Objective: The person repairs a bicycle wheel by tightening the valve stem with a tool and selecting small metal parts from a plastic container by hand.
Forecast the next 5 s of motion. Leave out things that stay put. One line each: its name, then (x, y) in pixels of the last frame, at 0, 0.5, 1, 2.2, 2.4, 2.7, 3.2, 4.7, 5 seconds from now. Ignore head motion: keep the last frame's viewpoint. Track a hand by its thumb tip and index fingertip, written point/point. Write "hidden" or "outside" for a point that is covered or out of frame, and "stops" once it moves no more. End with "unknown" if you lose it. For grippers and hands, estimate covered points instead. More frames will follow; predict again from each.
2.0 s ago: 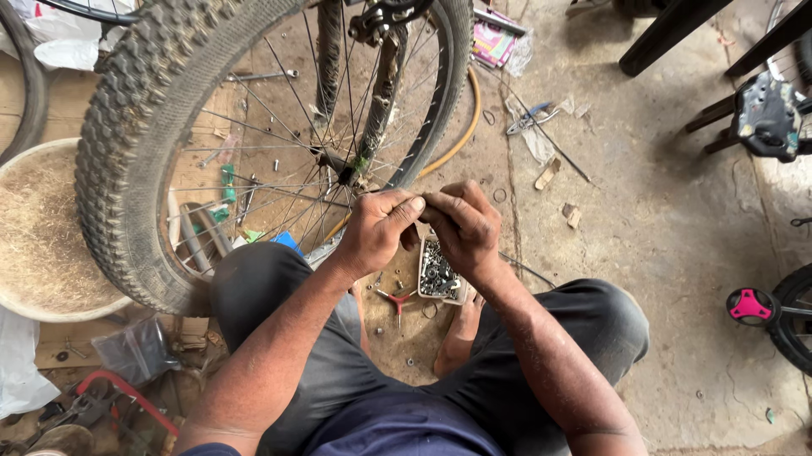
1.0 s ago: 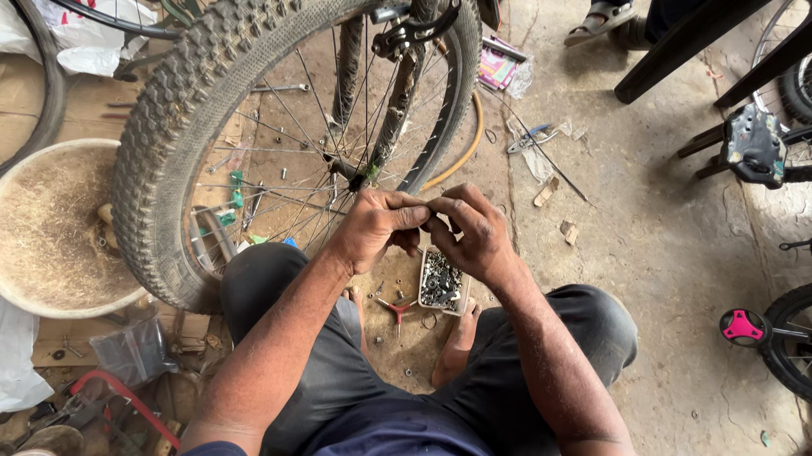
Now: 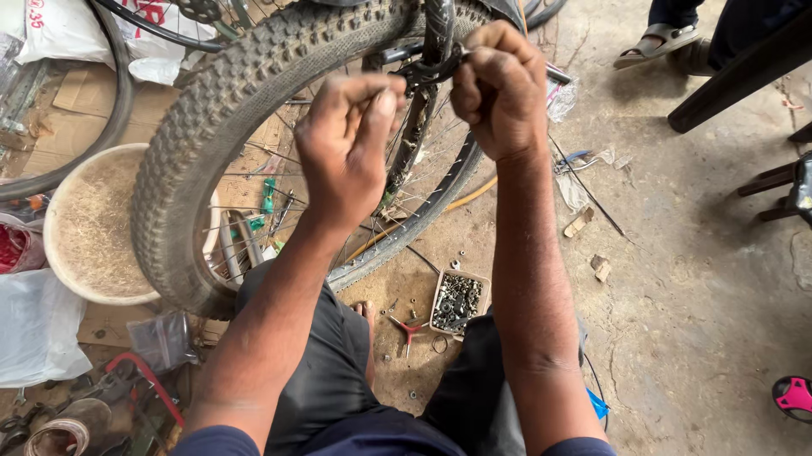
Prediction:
small silver bolt: (464, 51) (449, 61) (435, 58) (434, 43) (432, 40) (434, 39) (434, 43) stops
left hand: (389, 95)/(393, 90) (429, 69)/(428, 64) (417, 63)/(418, 57) (425, 49)/(428, 35) (413, 39)/(425, 37) (419, 39)/(418, 39) (422, 47)/(423, 42) (436, 53)/(429, 46) (435, 55)/(427, 48)
right hand: (481, 46)/(474, 52) (470, 59)/(458, 49) (460, 70)/(452, 61) (448, 74)/(444, 50) (448, 75)/(442, 50) (448, 59)/(441, 50) (446, 60)/(440, 45) (456, 51)/(437, 37) (457, 51)/(437, 40)

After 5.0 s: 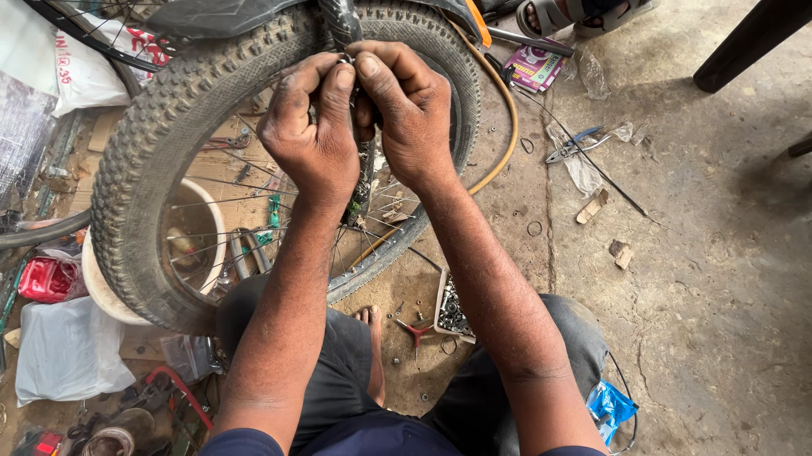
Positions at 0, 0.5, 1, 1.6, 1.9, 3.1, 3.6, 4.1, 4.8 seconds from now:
small silver bolt: (346, 60) (348, 57) (354, 63) (354, 63) (380, 49) (374, 57) (371, 55) (361, 55) (367, 66)
left hand: (345, 71)/(336, 65) (344, 71)/(335, 59) (347, 73)/(341, 60) (347, 76)/(340, 61) (354, 75)/(344, 69) (360, 61)/(361, 57) (357, 64)/(351, 53) (334, 72)/(340, 59) (348, 81)/(348, 66)
right hand: (368, 62)/(352, 54) (370, 64)/(354, 53) (375, 66)/(356, 54) (371, 71)/(357, 55) (393, 59)/(381, 46) (392, 60)/(376, 45) (388, 59)/(374, 46) (379, 62)/(368, 46) (385, 71)/(373, 58)

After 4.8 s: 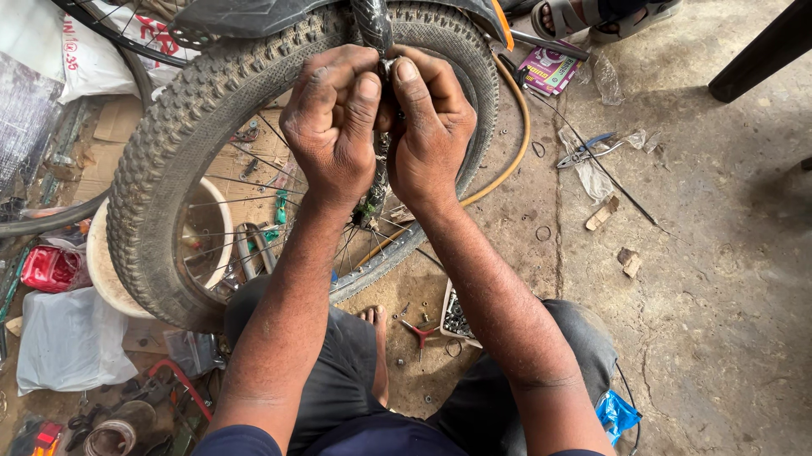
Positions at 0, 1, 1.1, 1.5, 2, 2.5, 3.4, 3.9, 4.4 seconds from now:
right hand: (407, 69)/(395, 56) (406, 87)/(385, 60) (405, 83)/(384, 62) (407, 78)/(396, 48) (401, 72)/(387, 58) (402, 73)/(389, 54) unknown

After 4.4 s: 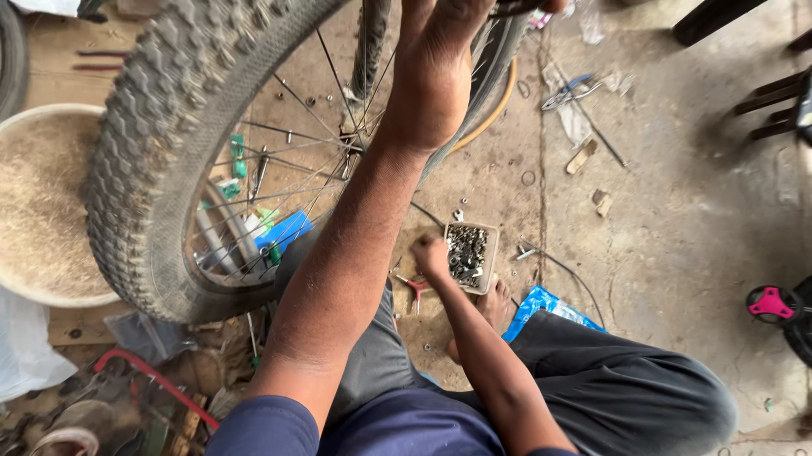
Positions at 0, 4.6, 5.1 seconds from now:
right hand: (417, 239)/(416, 240) (484, 230)/(481, 210) (496, 221)/(489, 200)

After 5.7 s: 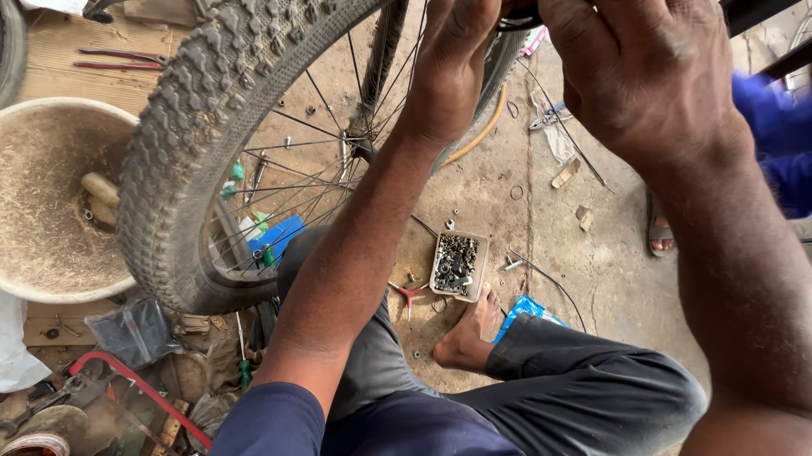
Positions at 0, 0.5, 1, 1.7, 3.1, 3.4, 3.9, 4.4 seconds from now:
bicycle front wheel with knobby tire: (317, 139) (317, 139) (317, 139) (317, 139) (317, 139) (317, 139) (317, 139) (338, 168)
small silver nut: hidden hidden hidden (575, 3) outside outside hidden hidden
left hand: (478, 13)/outside outside outside (499, 5)/outside outside outside (77, 63)/(42, 29) (120, 207)/(136, 221)
right hand: outside (550, 5)/outside (542, 15)/outside (552, 17)/outside (627, 167)/(637, 139) (572, 201)/(569, 184) (576, 276)/(568, 269) (561, 309)/(556, 300)

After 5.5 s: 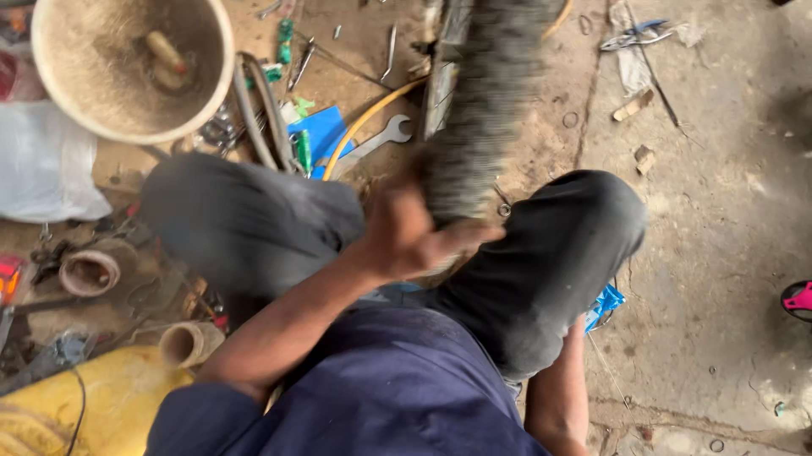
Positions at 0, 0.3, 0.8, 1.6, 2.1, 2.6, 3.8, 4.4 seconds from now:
bicycle front wheel with knobby tire: (476, 108) (398, 115) (375, 103) (328, 69) stops
blue and clear plastic packet: (604, 304) (604, 304) (606, 274) (716, 230) (557, 0) outside hidden outside
short silver metal rod: hidden hidden hidden hidden hidden hidden (769, 144) (550, 159)
left hand: (486, 230)/(452, 143) (434, 206)/(428, 154) (352, 217)/(333, 140) (454, 216)/(436, 180) (514, 110)/(517, 96) (472, 126)/(470, 128) (464, 117)/(462, 123) (434, 102)/(436, 103)
right hand: (529, 225)/(537, 221) (538, 250)/(554, 255) (562, 306)/(590, 320) (694, 290)/(692, 279) (662, 131)/(648, 139) (470, 155)/(467, 144) (764, 117)/(745, 115) (543, 158)/(537, 158)

